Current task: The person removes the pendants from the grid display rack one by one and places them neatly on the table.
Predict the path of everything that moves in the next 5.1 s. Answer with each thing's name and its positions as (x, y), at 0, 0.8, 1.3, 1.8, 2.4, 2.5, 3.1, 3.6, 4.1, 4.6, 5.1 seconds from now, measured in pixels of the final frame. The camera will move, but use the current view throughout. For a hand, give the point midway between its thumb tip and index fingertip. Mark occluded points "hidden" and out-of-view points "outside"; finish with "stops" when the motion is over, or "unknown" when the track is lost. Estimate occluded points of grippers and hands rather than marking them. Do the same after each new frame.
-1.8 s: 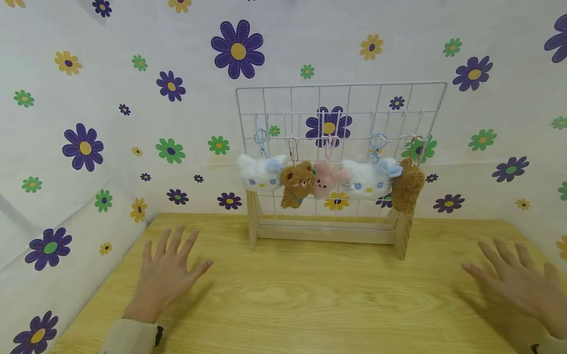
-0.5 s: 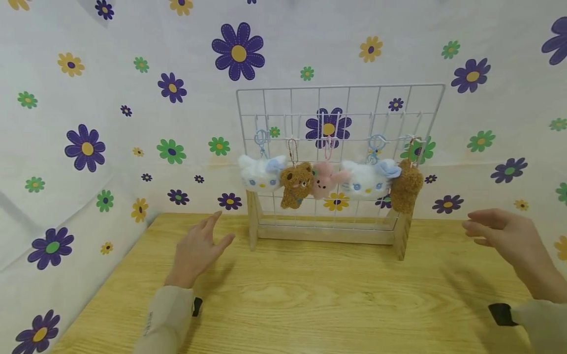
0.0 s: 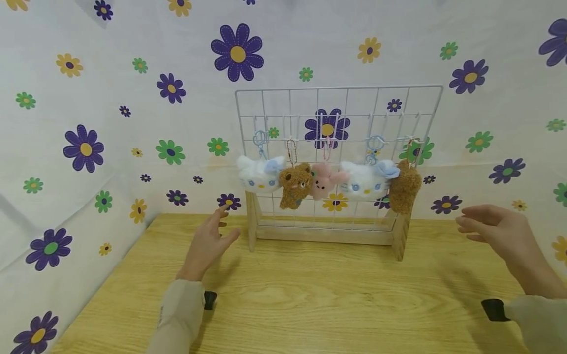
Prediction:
left hand: (238, 215) (242, 210) (245, 205) (250, 200) stops
right hand: (454, 212) (449, 204) (440, 203) (439, 193) (439, 174) (438, 172) (431, 161) (423, 154) (413, 152) (413, 149) (419, 142)

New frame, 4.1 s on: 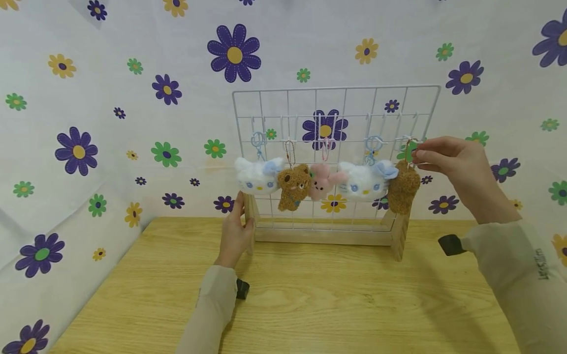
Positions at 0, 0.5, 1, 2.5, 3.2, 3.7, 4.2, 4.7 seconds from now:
brown teddy bear pendant: (403, 188) (403, 190) (409, 186) (435, 222) (442, 234) (454, 239) (454, 238) (455, 253)
right hand: (411, 152) (412, 149) (418, 142) (443, 178) (453, 196) (461, 198) (464, 203) (467, 210)

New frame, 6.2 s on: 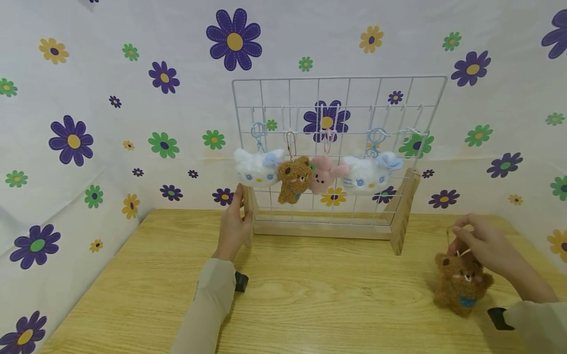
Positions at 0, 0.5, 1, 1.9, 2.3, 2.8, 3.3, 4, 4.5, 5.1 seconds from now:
brown teddy bear pendant: (461, 281) (454, 285) (451, 285) stops
right hand: (449, 228) (438, 235) (432, 242) (436, 196) (426, 186) (412, 174) (405, 163) (398, 154) (390, 148) (382, 145)

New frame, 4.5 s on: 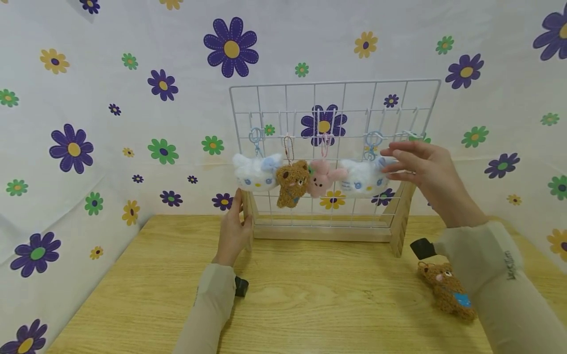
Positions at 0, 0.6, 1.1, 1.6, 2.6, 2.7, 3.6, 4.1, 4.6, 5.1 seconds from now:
white Hello Kitty pendant: (366, 176) (366, 176) (363, 177) (363, 178) (367, 185) (369, 185) (388, 209) (391, 221) (397, 230) (394, 236)
right hand: (387, 150) (379, 147) (375, 143) (378, 144) (385, 145) (387, 145) (401, 171) (406, 184) (410, 194) (410, 199)

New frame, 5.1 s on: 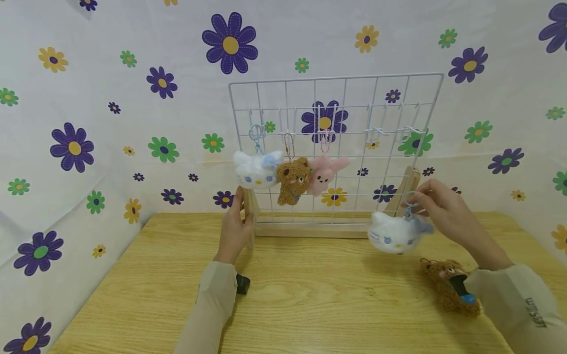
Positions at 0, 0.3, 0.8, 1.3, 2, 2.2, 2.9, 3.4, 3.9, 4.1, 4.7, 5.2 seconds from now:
white Hello Kitty pendant: (396, 233) (401, 227) (407, 244) (410, 255) (415, 272) (415, 276) (413, 281) (403, 278) stops
right hand: (412, 196) (412, 196) (415, 203) (412, 212) (411, 225) (409, 229) (403, 240) (400, 231) (393, 200) (386, 192) (367, 172) (357, 161)

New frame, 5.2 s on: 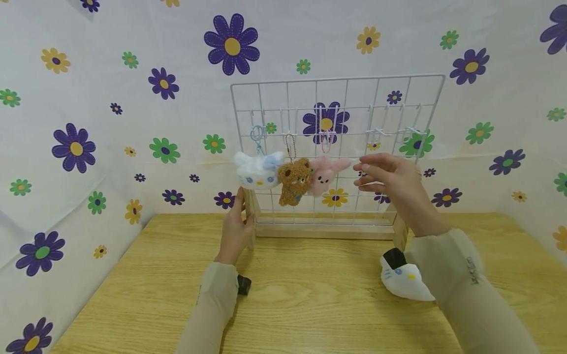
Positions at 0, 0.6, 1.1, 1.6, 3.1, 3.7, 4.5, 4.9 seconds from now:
pink bunny pendant: (325, 175) (325, 175) (325, 175) (323, 175) (329, 187) (338, 198) (352, 209) (350, 208)
right hand: (359, 162) (347, 151) (342, 147) (334, 145) (331, 144) (339, 159) (349, 173) (355, 176)

